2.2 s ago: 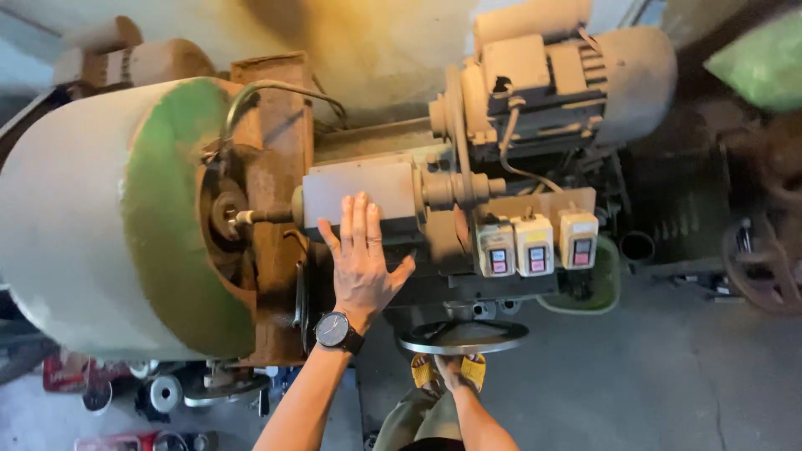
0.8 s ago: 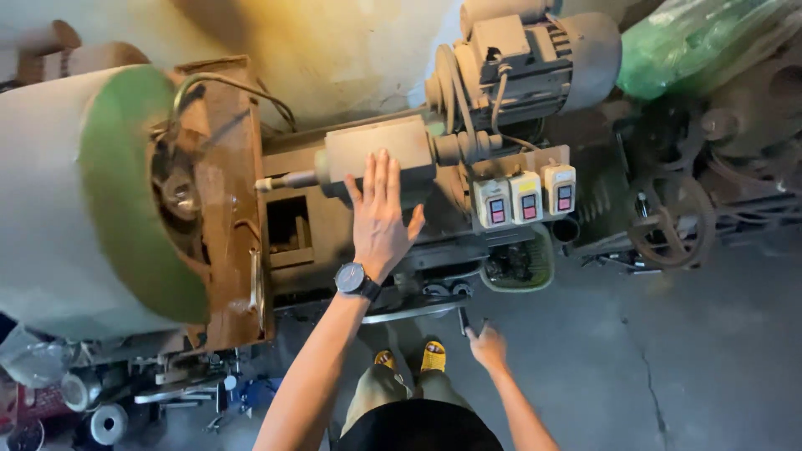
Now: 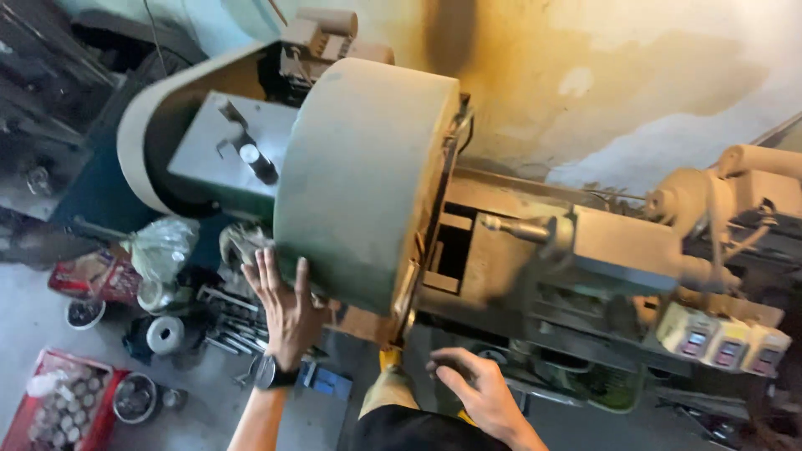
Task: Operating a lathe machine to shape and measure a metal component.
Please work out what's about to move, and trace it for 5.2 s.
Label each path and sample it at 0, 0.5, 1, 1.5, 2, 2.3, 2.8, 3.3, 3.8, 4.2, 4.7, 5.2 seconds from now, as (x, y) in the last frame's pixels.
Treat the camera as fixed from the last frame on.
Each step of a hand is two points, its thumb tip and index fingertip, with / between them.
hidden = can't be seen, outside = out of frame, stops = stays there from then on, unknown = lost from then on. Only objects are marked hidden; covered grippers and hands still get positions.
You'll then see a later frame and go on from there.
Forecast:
green and grey hinged guard: (363, 188) (399, 85) outside (437, 79) stops
shiny cylindrical metal plug: (256, 160) (262, 163) (267, 166) (273, 169) (372, 230) (415, 254) (427, 245) (416, 218) (415, 212) stops
round steel lathe chuck: (380, 195) (380, 195) (380, 195) (380, 195) (380, 195) (380, 195) (364, 195) (353, 195) stops
right hand: (443, 371)/(434, 359) (418, 331)/(411, 321) (458, 309)/(454, 303) (404, 319)/(407, 319) (396, 289)/(404, 265) (414, 271)/(428, 244) (432, 255)/(435, 240) (424, 223)/(428, 211) (421, 212)/(428, 201) (420, 211)/(428, 200) (417, 210)/(425, 201) (436, 161)/(407, 165)

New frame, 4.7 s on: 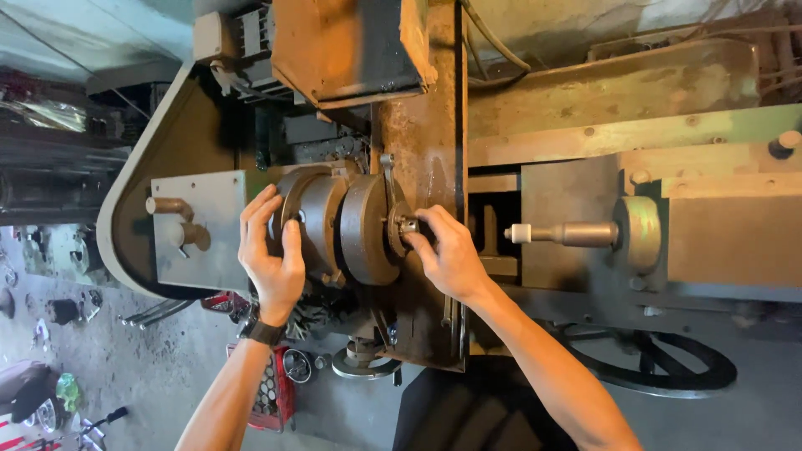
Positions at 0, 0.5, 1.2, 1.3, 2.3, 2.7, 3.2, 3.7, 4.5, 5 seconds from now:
round steel lathe chuck: (338, 227) (339, 228) (338, 223) (338, 222) (336, 203) (334, 199) (325, 207) (320, 224) (339, 207) (328, 222)
long bent metal wrench: (460, 319) (460, 319) (460, 319) (460, 319) (460, 319) (460, 319) (460, 319) (460, 319) (460, 319) (412, 349)
left hand: (288, 224)/(277, 199) (285, 231)/(273, 202) (285, 224)/(274, 195) (284, 225)/(273, 196) (415, 278)/(420, 236) (416, 270)/(419, 230) (419, 279)/(417, 237) (407, 281)/(398, 242) (270, 189)/(253, 179) (256, 225)/(237, 205)
right hand: (409, 236)/(416, 218) (410, 148)/(380, 163) (401, 145)/(370, 170) (401, 145)/(370, 170) (405, 149)/(378, 174) (412, 147)/(386, 180) (405, 150)/(384, 187) (422, 200)/(424, 190) (426, 371)/(454, 340) (454, 331)/(455, 317)

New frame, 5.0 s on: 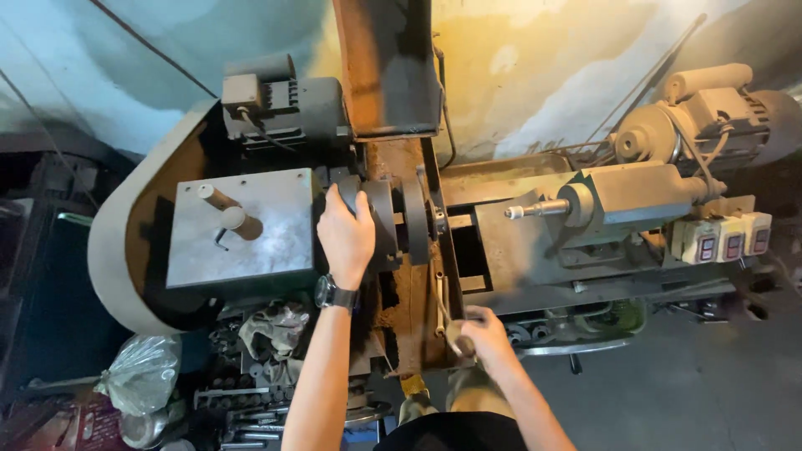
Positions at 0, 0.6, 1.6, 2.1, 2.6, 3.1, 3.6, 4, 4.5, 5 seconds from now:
long bent metal wrench: (449, 323) (438, 328) (412, 293) (412, 298) (407, 297) (402, 300) (405, 300) (402, 298) (410, 300) (416, 302)
left hand: (362, 194)/(337, 185) (404, 229)/(390, 201) (435, 220)/(436, 218) (433, 221)/(435, 218) (446, 230)/(435, 214) (447, 229)/(434, 214) (447, 226)/(433, 214) (446, 228)/(434, 212) (449, 226)/(438, 213) (449, 224)/(443, 213)
right hand: (461, 326)/(458, 317) (468, 363)/(441, 362) (425, 312)/(415, 309) (426, 315)/(416, 315) (421, 312)/(410, 313) stops

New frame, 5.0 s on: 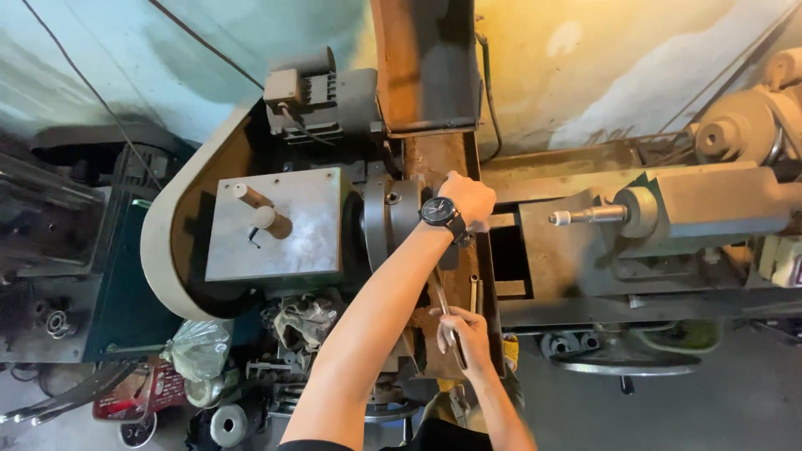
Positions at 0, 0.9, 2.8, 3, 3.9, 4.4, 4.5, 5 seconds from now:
black handwheel with crank: (624, 361) (624, 361) hidden hidden (633, 352) (593, 353) (593, 356) (614, 360)
green and grey hinged guard: (426, 65) (426, 65) (393, 6) (357, 2) (401, 234) (402, 215) stops
shiny cylindrical metal plug: hidden (489, 214) (298, 240) stops
long bent metal wrench: (444, 304) (480, 342) (469, 290) stops
left hand: (480, 226)/(475, 213) (496, 212)/(482, 204) outside outside (459, 367)/(417, 357) (614, 380)/(607, 347) (618, 383)/(610, 351) (623, 370)/(614, 349)
right hand: (441, 321)/(428, 316) (489, 374)/(484, 381) unknown

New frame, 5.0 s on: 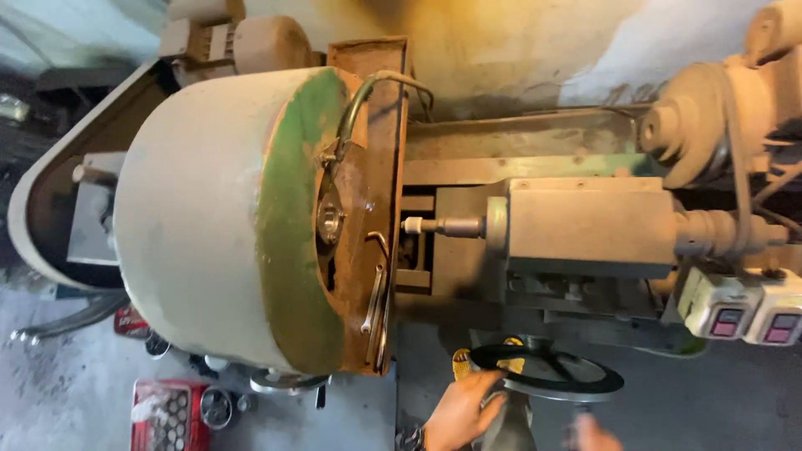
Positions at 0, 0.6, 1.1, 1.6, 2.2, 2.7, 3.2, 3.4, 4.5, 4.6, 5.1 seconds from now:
black handwheel with crank: (546, 372) (535, 367) (557, 380) (533, 386) outside outside outside outside (527, 367) (530, 376) (528, 358)
sliding spindle carriage with motor: (589, 223) (589, 223) (589, 223) (589, 223) (589, 223) (589, 223) (589, 223) (589, 223) (439, 205) (440, 205) (427, 209)
left hand: (502, 405)/(502, 378) (525, 397)/(522, 375) (523, 411)/(519, 392) (542, 422)/(540, 402) (582, 290)/(571, 257) (572, 284)/(565, 251) (580, 309)/(570, 270) (551, 348)/(547, 316) (506, 293)/(506, 247) (507, 294)/(507, 249) (501, 310)/(493, 256)
right hand: (569, 416)/(562, 423) (592, 405)/(582, 415) (508, 385)/(494, 382) (599, 394)/(600, 395) (628, 300)/(697, 265) (644, 285)/(686, 258) (673, 290)/(693, 269) (676, 328)/(667, 329) (572, 366)/(584, 376) (574, 372)/(585, 383) (454, 359)/(457, 369)

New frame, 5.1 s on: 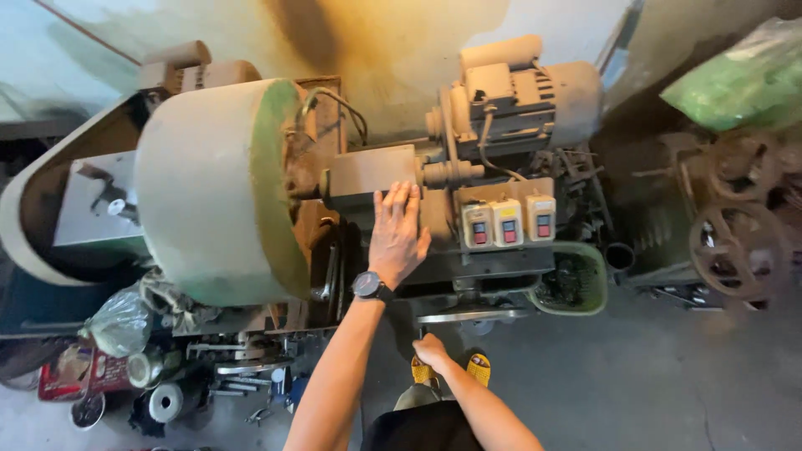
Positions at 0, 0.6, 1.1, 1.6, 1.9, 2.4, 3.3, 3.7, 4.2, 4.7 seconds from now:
sliding spindle carriage with motor: (372, 173) (377, 175) (375, 174) (373, 176) (380, 177) (376, 178) (390, 173) (386, 175) (383, 171) (394, 174)
left hand: (428, 234)/(415, 188) (432, 230)/(418, 188) (425, 228)/(415, 187) (425, 231)/(414, 190) (435, 233)/(422, 189) (430, 233)/(416, 190) (447, 234)/(432, 188) (446, 237)/(426, 189) (444, 234)/(425, 187) (453, 237)/(436, 189)
right hand: (416, 342)/(421, 351) (505, 335)/(509, 342) (439, 341)/(442, 348) (452, 341)/(454, 346) (509, 333)/(513, 341) (440, 340)/(444, 350) (516, 329)/(524, 342) (452, 337)/(454, 346) (462, 334)/(464, 346) (518, 331)/(527, 346)

